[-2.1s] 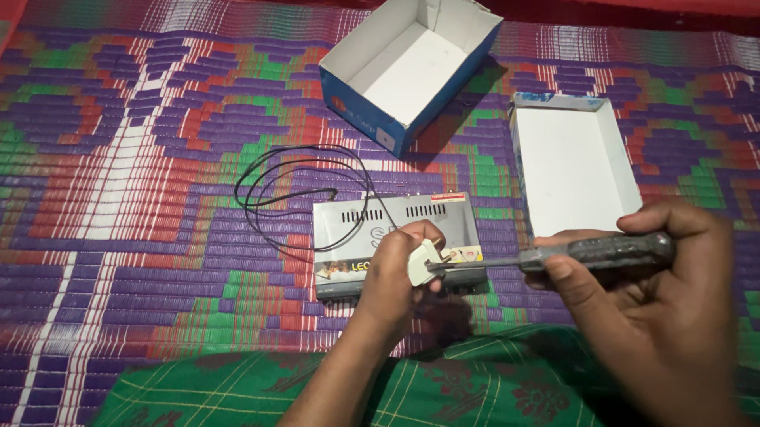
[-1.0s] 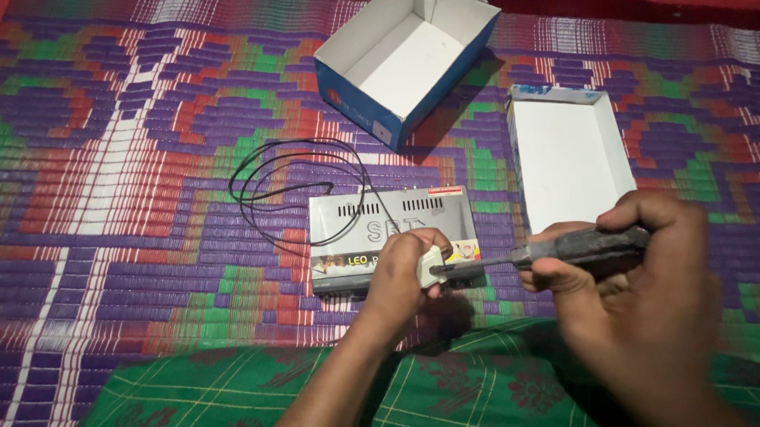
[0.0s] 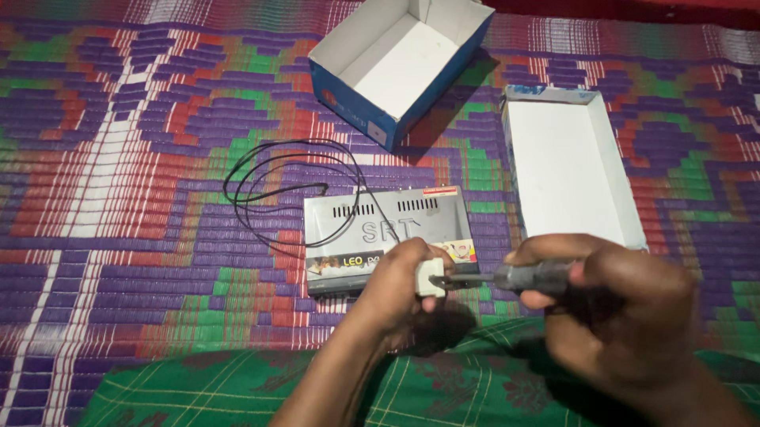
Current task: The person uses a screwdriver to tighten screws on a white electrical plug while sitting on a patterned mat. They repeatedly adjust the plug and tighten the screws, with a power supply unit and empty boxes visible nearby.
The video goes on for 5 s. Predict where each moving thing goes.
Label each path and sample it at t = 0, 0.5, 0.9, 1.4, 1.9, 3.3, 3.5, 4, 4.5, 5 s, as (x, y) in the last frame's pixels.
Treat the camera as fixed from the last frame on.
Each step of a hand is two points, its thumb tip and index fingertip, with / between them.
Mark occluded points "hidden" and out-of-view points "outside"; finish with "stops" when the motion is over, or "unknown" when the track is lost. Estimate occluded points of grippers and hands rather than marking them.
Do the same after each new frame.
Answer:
white and yellow electrical plug: (430, 278) (430, 290) (429, 281) (431, 269) (462, 244) (466, 235) (463, 243) (455, 256) (456, 255) (460, 248)
gray-handled screwdriver: (522, 278) (532, 288) (572, 242) (563, 251) (513, 270) (524, 286) (530, 286) (513, 289) (513, 291) (519, 287)
left hand: (425, 250)/(448, 266) (443, 271)/(447, 298) (431, 256)/(453, 274) (430, 238)/(451, 255) (450, 241)/(455, 228) (460, 265)/(454, 225) (454, 267)/(457, 234) (457, 282)/(455, 253) (455, 280)/(450, 249) (464, 274)/(447, 227)
right hand: (539, 280)/(588, 261) (553, 342)/(592, 324) (585, 243)/(643, 198) (583, 239)/(628, 197) (468, 278)/(469, 228) (466, 265)/(471, 233) (465, 272)/(466, 242) (467, 289)/(460, 250) (464, 284)/(454, 249) (472, 281)/(457, 232)

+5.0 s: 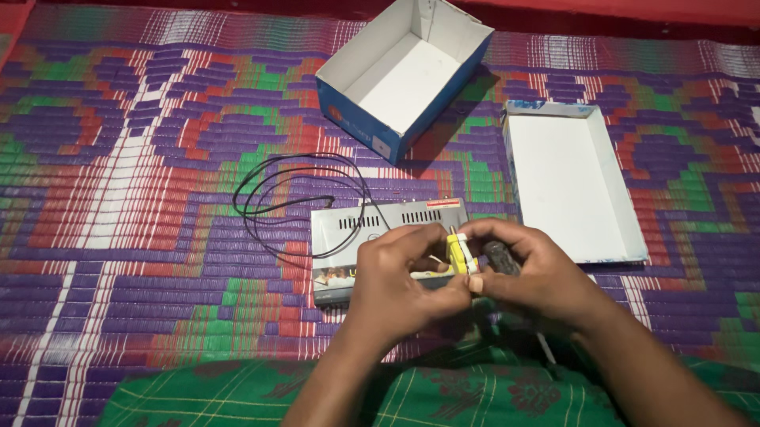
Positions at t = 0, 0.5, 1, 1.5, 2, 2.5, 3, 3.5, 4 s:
white and yellow electrical plug: (460, 254) (464, 265) (467, 255) (469, 253) (463, 255) (467, 263) (472, 274) (469, 274) (476, 268)
gray-handled screwdriver: (518, 291) (523, 291) (518, 283) (514, 291) (518, 285) (518, 283) (519, 284) (514, 283) (506, 319)
left hand: (464, 278)/(447, 233) (473, 287)/(468, 250) (463, 282)/(467, 246) (459, 281)/(458, 244) (461, 277)/(434, 227) (463, 285)/(443, 234) (472, 301)/(461, 265) (468, 298)/(455, 270) (477, 299)/(469, 230)
right hand: (472, 285)/(457, 238) (479, 271)/(478, 247) (472, 277)/(464, 232) (471, 284)/(463, 233) (471, 283)/(459, 235) (476, 290)/(467, 239) (477, 304)/(472, 254) (473, 301)/(467, 261) (499, 249)/(466, 244)

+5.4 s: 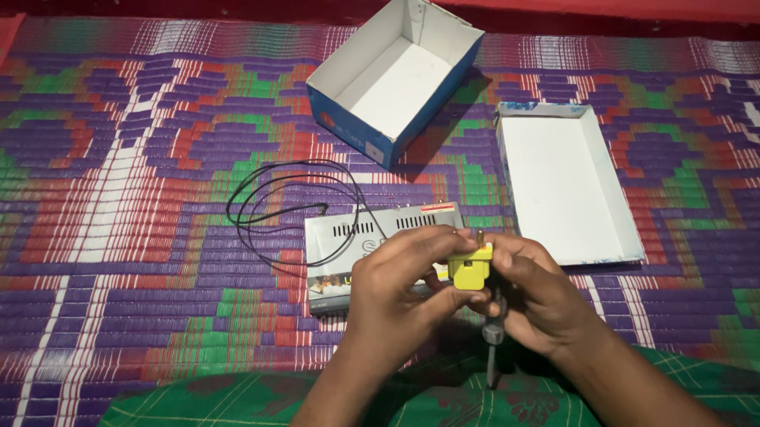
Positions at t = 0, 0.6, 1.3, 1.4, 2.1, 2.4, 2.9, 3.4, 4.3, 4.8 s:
white and yellow electrical plug: (469, 268) (421, 229) (443, 241) (448, 245) (446, 263) (438, 267) (448, 247) (443, 245) (431, 240) (431, 238)
gray-handled screwdriver: (495, 320) (486, 283) (552, 270) (543, 299) (507, 320) (500, 328) (512, 320) (520, 297) (544, 242) (567, 226)
left hand: (475, 289)/(470, 240) (393, 231)/(431, 223) (429, 238)/(450, 221) (439, 243)/(456, 234) (430, 236)/(434, 274) (421, 237)/(431, 272) (459, 268)/(445, 237) (451, 264)/(438, 221) (442, 257)/(431, 219) (444, 255)/(429, 218)
right hand: (504, 251)/(461, 247) (482, 257)/(467, 235) (560, 220)/(546, 215) (522, 234)/(503, 233) (460, 267)/(453, 253) (451, 274)/(446, 259) (471, 252)/(466, 240) (508, 267)/(504, 220) (572, 231)/(582, 194) (613, 216)/(656, 190)

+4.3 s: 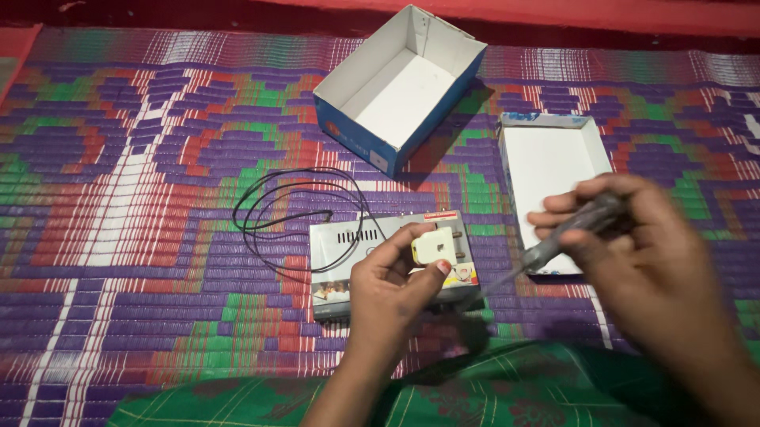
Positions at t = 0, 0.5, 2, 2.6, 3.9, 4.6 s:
white and yellow electrical plug: (433, 247) (434, 245) (441, 253) (437, 250) (452, 262) (463, 276)
gray-handled screwdriver: (546, 250) (569, 236) (556, 248) (561, 234) (575, 238) (574, 240)
left hand: (444, 264)/(434, 226) (447, 263)/(432, 225) (447, 273)/(443, 234) (447, 262)/(440, 233) (455, 282)/(458, 241) (462, 297)/(466, 257)
right hand: (573, 240)/(584, 203) (614, 226)/(656, 201) (574, 239)/(614, 207) (609, 240)/(619, 215) (613, 220)/(615, 213) (607, 236)/(627, 200)

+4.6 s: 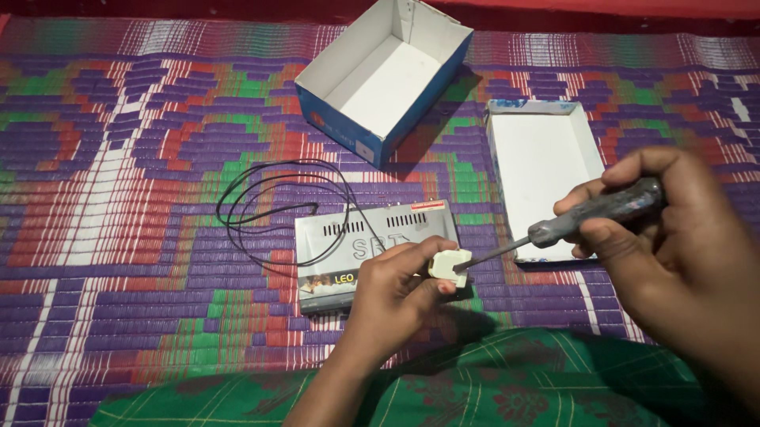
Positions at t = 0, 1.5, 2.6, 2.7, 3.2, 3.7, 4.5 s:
white and yellow electrical plug: (450, 267) (457, 278) (448, 272) (448, 272) (461, 295) (468, 313) (418, 261)
gray-handled screwdriver: (558, 228) (555, 247) (569, 231) (567, 232) (568, 239) (567, 266) (540, 270)
left hand: (449, 289)/(452, 247) (457, 296)/(462, 263) (455, 278)/(461, 255) (453, 281)/(460, 260) (459, 308)/(473, 289) (469, 318)/(485, 303) (395, 243)/(432, 243)
right hand: (591, 222)/(610, 186) (598, 251)/(606, 242) (601, 214)/(626, 193) (600, 222)/(623, 198) (604, 221)/(611, 197) (612, 260)/(628, 249) (563, 287)/(555, 262)

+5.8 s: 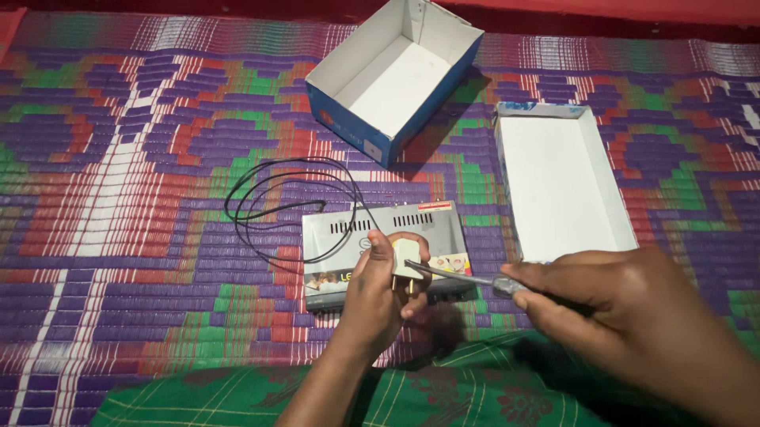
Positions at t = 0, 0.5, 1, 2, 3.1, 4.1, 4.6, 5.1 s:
white and yellow electrical plug: (407, 260) (407, 271) (421, 292) (422, 287) (431, 295) (426, 302) (424, 310) (425, 320)
gray-handled screwdriver: (513, 287) (507, 299) (521, 305) (529, 303) (543, 305) (526, 301) (515, 298) (503, 315)
left hand: (369, 230)/(423, 257) (370, 229)/(422, 270) (411, 241)/(437, 288) (403, 235)/(436, 281) (417, 237)/(445, 297) (426, 248)/(441, 300) (432, 255)/(449, 305) (438, 269)/(448, 319)
right hand: (525, 310)/(511, 277) (521, 333)/(510, 289) (549, 333)/(514, 286) (546, 316)/(528, 291) (553, 309)/(546, 304) (528, 296)/(564, 323) (508, 294)/(562, 328) (513, 323)/(511, 318)

